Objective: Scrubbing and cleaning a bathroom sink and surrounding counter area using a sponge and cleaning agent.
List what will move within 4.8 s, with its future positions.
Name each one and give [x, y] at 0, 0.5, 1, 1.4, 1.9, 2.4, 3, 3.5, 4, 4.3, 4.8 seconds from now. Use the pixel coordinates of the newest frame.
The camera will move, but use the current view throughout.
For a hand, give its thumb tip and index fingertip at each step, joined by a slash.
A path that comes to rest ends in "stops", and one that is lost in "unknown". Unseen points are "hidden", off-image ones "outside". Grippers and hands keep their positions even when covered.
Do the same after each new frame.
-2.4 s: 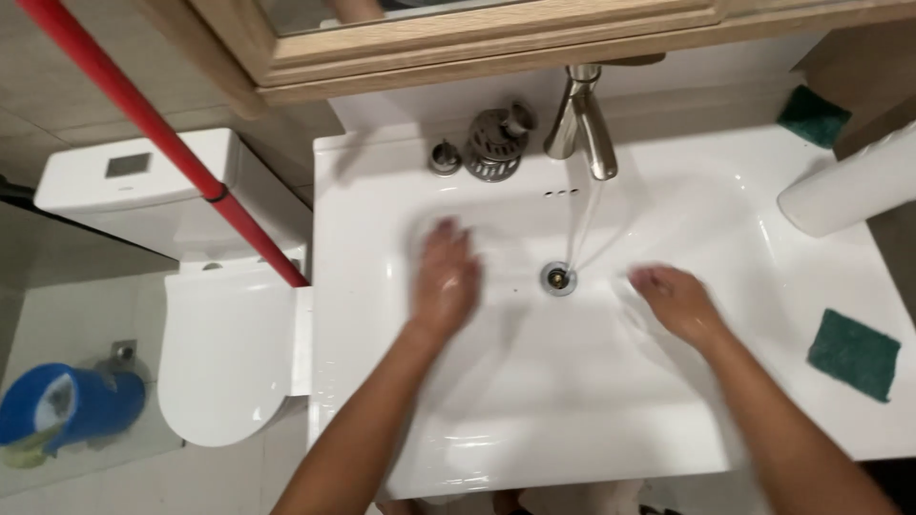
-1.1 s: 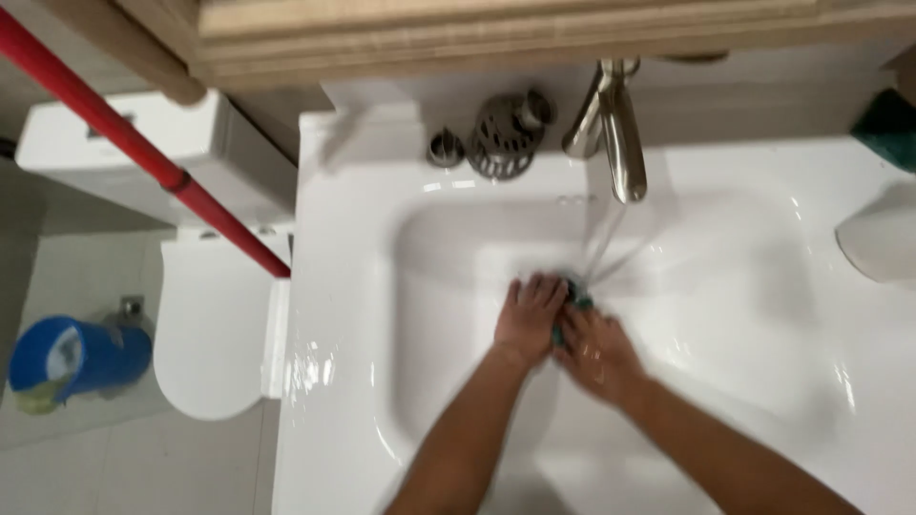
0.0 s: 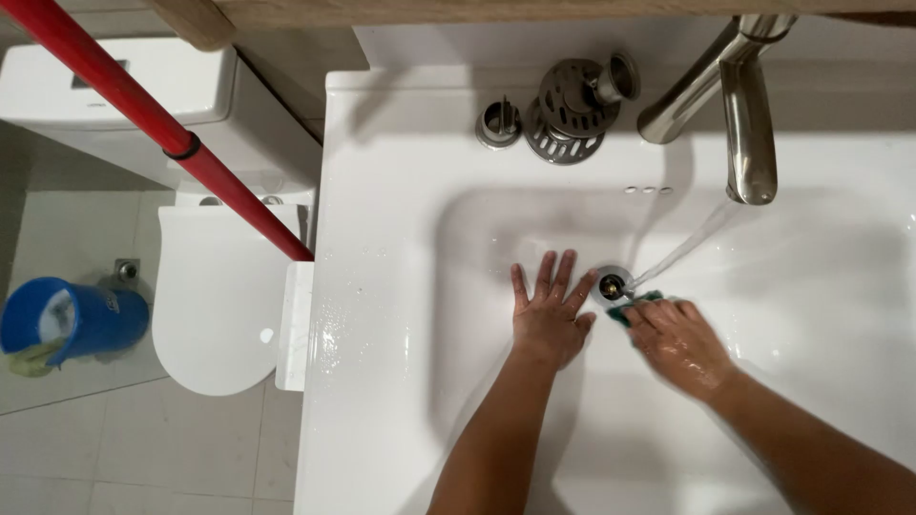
green scouring pad: [634, 308] [651, 249] [649, 269] [647, 285] [634, 304] [622, 322] [609, 310] [595, 300] [605, 297] [602, 296] [650, 338]
left hand: [591, 313]/[592, 268] [595, 317]/[595, 271] [592, 314]/[593, 267] [593, 312]/[594, 266] [593, 317]/[583, 264] [602, 337]/[553, 252] [599, 330]/[551, 248] [596, 326]/[548, 247] [599, 326]/[552, 249] stops
right hand: [639, 330]/[630, 303] [651, 291]/[631, 269] [645, 305]/[621, 295] [632, 299]/[622, 293] [630, 292]/[629, 286] [601, 296]/[611, 295] [601, 279]/[607, 279] [598, 269]/[608, 274] [609, 265]/[617, 266] [602, 273]/[609, 273] [624, 296]/[628, 295]

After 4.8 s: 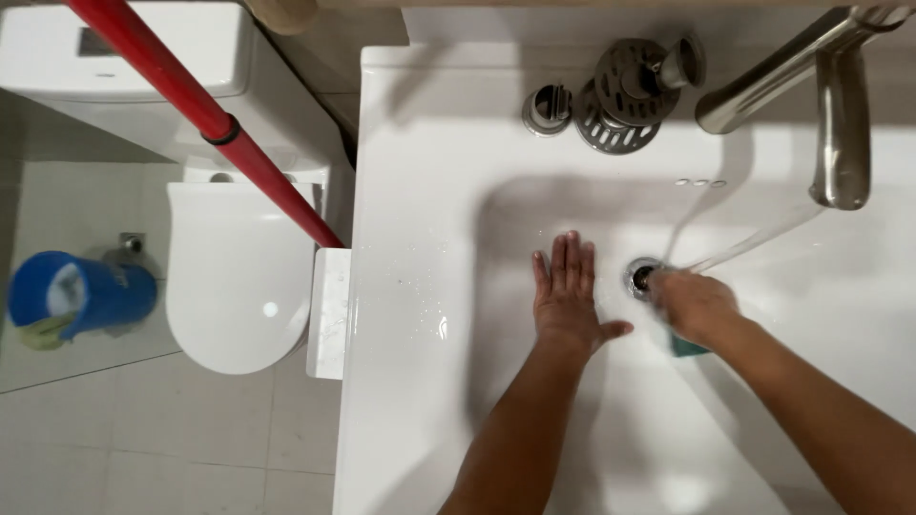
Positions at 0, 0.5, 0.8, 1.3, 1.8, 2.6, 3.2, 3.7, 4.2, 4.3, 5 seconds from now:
green scouring pad: [687, 340] [749, 233] [673, 239] [609, 272] hidden hidden [619, 286] [629, 289] [648, 330] [698, 293] [693, 270]
left hand: [628, 325]/[590, 247] [687, 306]/[683, 260] [622, 312]/[574, 255] [611, 318]/[555, 265] [612, 320]/[558, 264] [612, 324]/[561, 266] [606, 320]/[557, 264] [607, 319]/[558, 264] [607, 321]/[555, 264] [607, 320]/[558, 264] [624, 324]/[633, 280]
right hand: [655, 294]/[659, 293] [675, 278]/[663, 256] [671, 269]/[652, 244] [623, 273]/[620, 265] [686, 304]/[677, 294] [631, 321]/[617, 291] [625, 293]/[619, 280] [619, 273]/[622, 275] [636, 316]/[640, 313] [682, 297]/[684, 288] [656, 343]/[639, 304]

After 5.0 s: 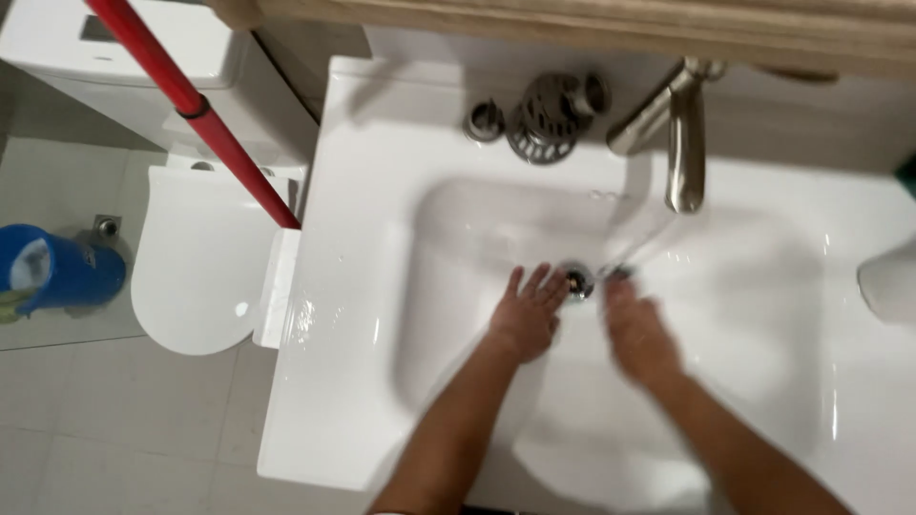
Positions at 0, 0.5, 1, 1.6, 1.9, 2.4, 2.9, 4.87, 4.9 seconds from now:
green scouring pad: [618, 276] [601, 305] [532, 239] [547, 361] [334, 231] [333, 175] [340, 240] [562, 273] [565, 274]
left hand: [554, 319]/[566, 281] [479, 381]/[464, 370] [437, 432]/[439, 433] [332, 428]/[296, 414] [297, 431]/[267, 406] [279, 454]/[262, 414] [342, 371]/[276, 342] [376, 410]/[325, 369] [375, 415]/[325, 374]
right hand: [584, 340]/[571, 304] [581, 350]/[579, 321] [505, 316]/[501, 271] [562, 400]/[538, 359] [352, 292]/[332, 254] [331, 245]/[315, 217] [352, 262]/[342, 210] unknown

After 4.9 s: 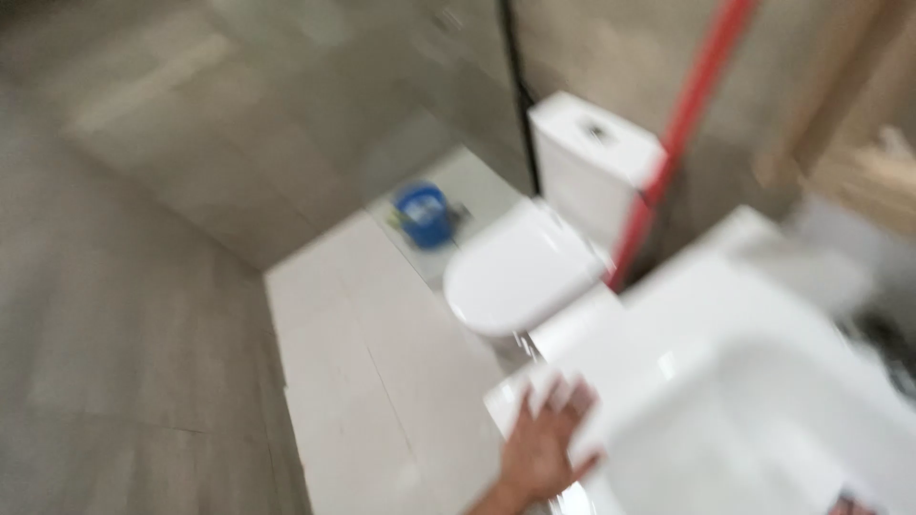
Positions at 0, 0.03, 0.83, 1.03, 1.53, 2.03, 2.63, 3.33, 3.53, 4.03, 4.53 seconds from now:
green scouring pad: outside outside [823, 468] [814, 446] outside outside [635, 504] outside outside outside outside
left hand: [595, 458]/[589, 397] [596, 460]/[589, 399] [604, 462]/[593, 402] [605, 461]/[593, 398] [777, 480]/[798, 431] outside [596, 478]/[625, 469] [589, 485]/[618, 476] outside/[644, 499] outside [835, 500]/[844, 513]

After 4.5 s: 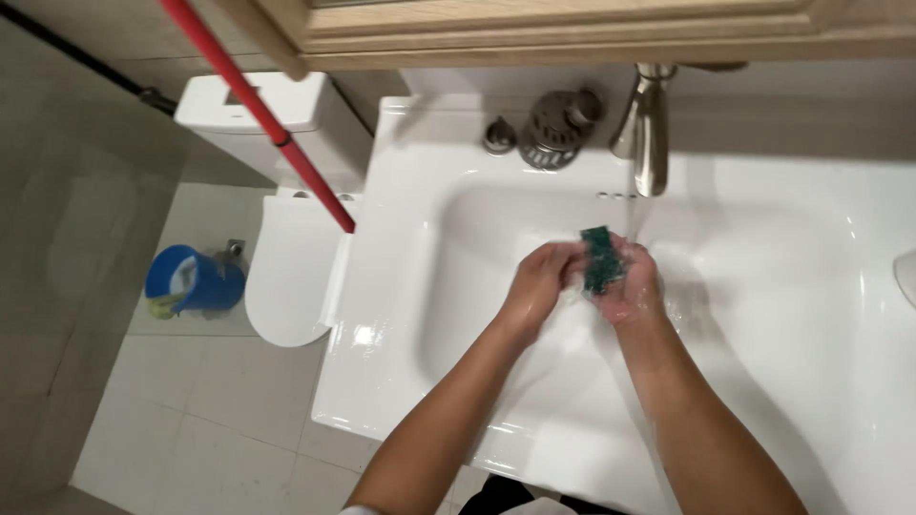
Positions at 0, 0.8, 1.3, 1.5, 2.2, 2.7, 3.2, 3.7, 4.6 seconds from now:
green scouring pad: [601, 259] [631, 272] [675, 312] [675, 345] [675, 345] [675, 345] [675, 345] [675, 345] [621, 325]
left hand: [559, 247]/[573, 249] [524, 280]/[527, 272] [622, 280]/[641, 282] [579, 257]/[626, 249] [553, 254]/[594, 242] [490, 222]/[513, 209] [582, 221]/[623, 228] [404, 375]/[369, 337] [562, 283]/[566, 286]
right hand: [616, 242]/[602, 234] [656, 252]/[644, 239] [663, 274]/[652, 269] [669, 259]/[631, 262] [615, 241]/[590, 241] [586, 226]/[564, 223] [646, 237]/[617, 232] [511, 272]/[501, 268] [616, 349]/[629, 309]

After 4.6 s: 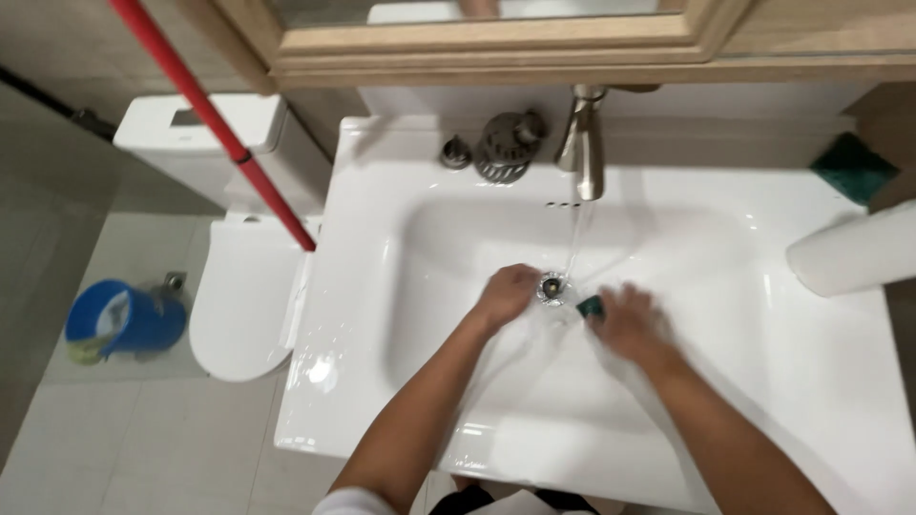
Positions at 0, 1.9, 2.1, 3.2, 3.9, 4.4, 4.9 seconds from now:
green scouring pad: [591, 308] [858, 241] outside [419, 192] [407, 144] stops
dark green sponge: [853, 167] [874, 234] outside [419, 189] [409, 141] stops
white cleaner bottle with red cap: [859, 250] [773, 292] [561, 360] hidden [390, 503] outside outside
left hand: [537, 274]/[541, 278] [847, 337]/[831, 281] [661, 370]/[639, 314] unknown
right hand: [588, 331]/[596, 295] [863, 239]/[900, 211] outside [423, 180]/[429, 185] outside/[411, 474] outside outside

